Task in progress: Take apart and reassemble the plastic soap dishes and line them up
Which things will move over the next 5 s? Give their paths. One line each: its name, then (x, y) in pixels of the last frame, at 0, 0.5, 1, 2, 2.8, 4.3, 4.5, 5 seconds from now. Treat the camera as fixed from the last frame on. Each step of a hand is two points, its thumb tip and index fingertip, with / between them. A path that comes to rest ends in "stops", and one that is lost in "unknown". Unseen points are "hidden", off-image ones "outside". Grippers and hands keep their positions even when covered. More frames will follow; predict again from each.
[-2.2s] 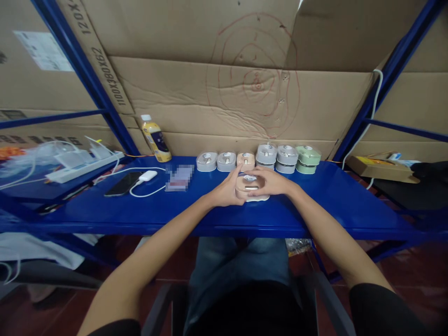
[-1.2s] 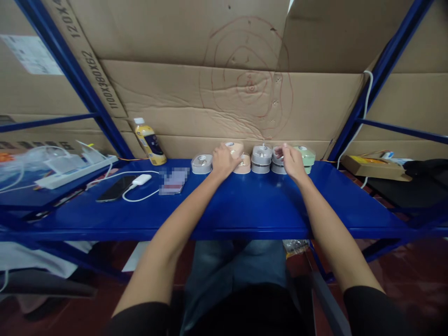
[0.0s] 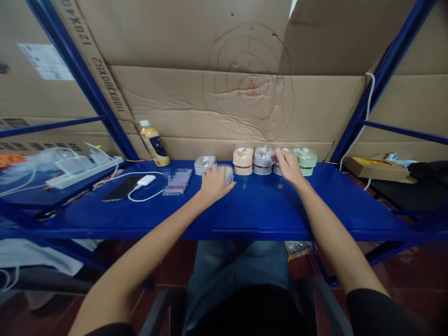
gray soap dish: (225, 175) (242, 189) (247, 192) (248, 195) (246, 194) (224, 172) (226, 166) (223, 165)
left hand: (233, 183)/(224, 173) (244, 203)/(245, 174) (243, 199)/(247, 192) (245, 208)/(244, 181) (243, 208)/(241, 175) (226, 179)/(223, 172) (227, 172)/(223, 166) (212, 172)/(207, 163)
right hand: (274, 149)/(269, 161) (244, 204)/(236, 176) (263, 168)/(266, 172) (255, 167)/(254, 165) (250, 182)/(249, 172) (253, 169)/(251, 173) stops

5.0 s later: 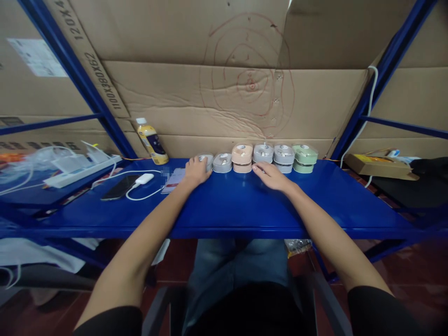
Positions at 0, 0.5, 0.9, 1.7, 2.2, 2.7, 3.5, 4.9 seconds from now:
gray soap dish: (204, 163) (229, 193) (244, 192) (226, 181) (245, 194) (248, 193) (246, 195) (222, 154)
left hand: (212, 170)/(207, 160) (225, 204)/(227, 184) (244, 209)/(238, 174) (222, 189)/(222, 183) (244, 204)/(241, 185) (246, 207)/(240, 180) (247, 213)/(235, 175) (217, 149)/(212, 150)
right hand: (252, 167)/(251, 173) (243, 196)/(238, 172) (247, 193)/(241, 172) (267, 160)/(265, 163) (260, 168)/(259, 162) (253, 190)/(245, 169) (248, 207)/(234, 186) (308, 150)/(305, 150)

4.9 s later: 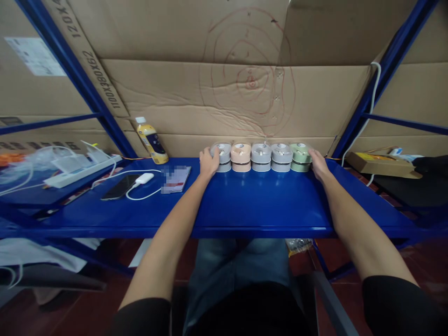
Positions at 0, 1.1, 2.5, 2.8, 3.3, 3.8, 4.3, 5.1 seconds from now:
peach soap dish: (241, 152) (224, 152) stops
peach soap dish: (241, 167) (225, 167) stops
gray soap dish: (223, 167) (209, 167) (204, 168) stops
gray soap dish: (221, 153) (206, 153) (202, 153) stops
gray soap dish: (261, 152) (244, 152) stops
gray soap dish: (261, 167) (244, 167) stops
lavender-gray soap dish: (281, 152) (265, 152) stops
lavender-gray soap dish: (281, 167) (264, 167) stops
green soap dish: (301, 152) (288, 151) (250, 189) (250, 187) (240, 173) (249, 187) (248, 187) hidden
green soap dish: (300, 167) (282, 162) stops
left hand: (216, 148)/(211, 149) (201, 148)/(197, 144) (250, 202)/(249, 175) (248, 195)/(251, 186) (237, 180)/(239, 173) (248, 199)/(247, 178) (250, 203)/(244, 166) (247, 194)/(244, 173)
right hand: (308, 148)/(305, 149) (284, 154)/(296, 145) (262, 174)/(260, 159) (275, 162)/(273, 160) (277, 159)/(275, 160) (269, 166)/(268, 162) (247, 199)/(243, 177) unknown

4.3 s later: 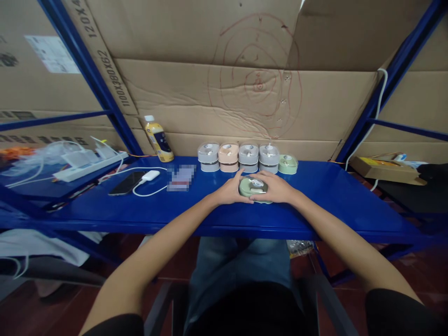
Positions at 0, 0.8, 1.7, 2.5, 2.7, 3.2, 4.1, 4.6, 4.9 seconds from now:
green soap dish: (253, 188) hidden (306, 164) stops
green soap dish: (288, 164) (288, 164) (287, 169) (258, 193) (256, 187) (255, 179) (257, 192) (265, 189) (264, 189)
left hand: (253, 204)/(248, 166) (251, 195)/(248, 173) (251, 196)/(248, 175) (251, 204)/(255, 189) (251, 192)/(253, 186) (247, 184)/(248, 179) (249, 206)/(251, 173) (253, 194)/(253, 182) (252, 193)/(253, 182)

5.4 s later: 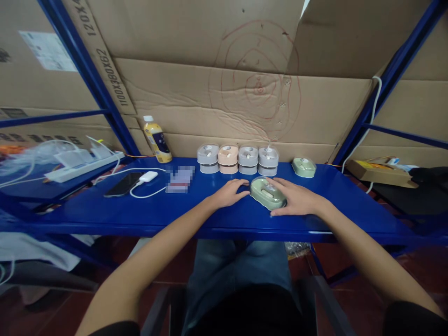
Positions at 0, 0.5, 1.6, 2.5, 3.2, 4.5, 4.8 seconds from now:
lavender-gray soap dish: (269, 157) (269, 157) (275, 157) (252, 189) (239, 167) (253, 189) (253, 190)
green soap dish: (267, 194) (288, 175) hidden (287, 166) stops
left hand: (250, 193)/(251, 185) (249, 194)/(249, 188) (249, 187)/(247, 176) (249, 203)/(248, 171) (237, 175)/(237, 171) (251, 204)/(246, 167) (251, 204)/(246, 166)
right hand: (270, 214)/(264, 180) (286, 186)/(290, 168) (275, 168)/(280, 151) (255, 189)/(251, 169) (277, 162)/(274, 159) (253, 201)/(244, 178) (253, 201)/(243, 178)

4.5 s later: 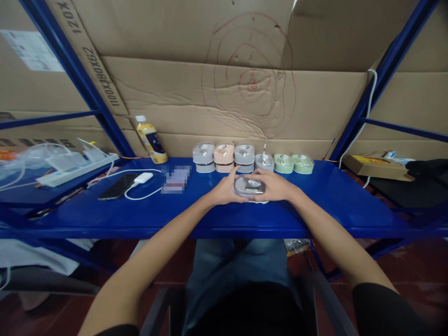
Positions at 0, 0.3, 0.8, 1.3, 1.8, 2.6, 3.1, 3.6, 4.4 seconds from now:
lavender-gray soap dish: (250, 188) (250, 188) (249, 187) (249, 188) (248, 188) (269, 165) (304, 153) stops
lavender-gray soap dish: (265, 162) (265, 162) (265, 162) (265, 162) (265, 162) (265, 162) (265, 162) (265, 163) (256, 187)
left hand: (249, 202)/(243, 165) (248, 203)/(242, 164) (249, 202)/(241, 162) (248, 204)/(242, 165) (247, 204)/(242, 166) (238, 178)/(236, 165) (240, 180)/(236, 169) (240, 182)/(237, 171) (244, 204)/(244, 168)
right hand: (250, 199)/(241, 177) (250, 199)/(240, 177) (249, 200)/(240, 175) (248, 202)/(240, 178) (247, 202)/(240, 178) (272, 176)/(268, 154) (296, 156)/(312, 148) (268, 162)/(272, 149) (252, 190)/(250, 165)

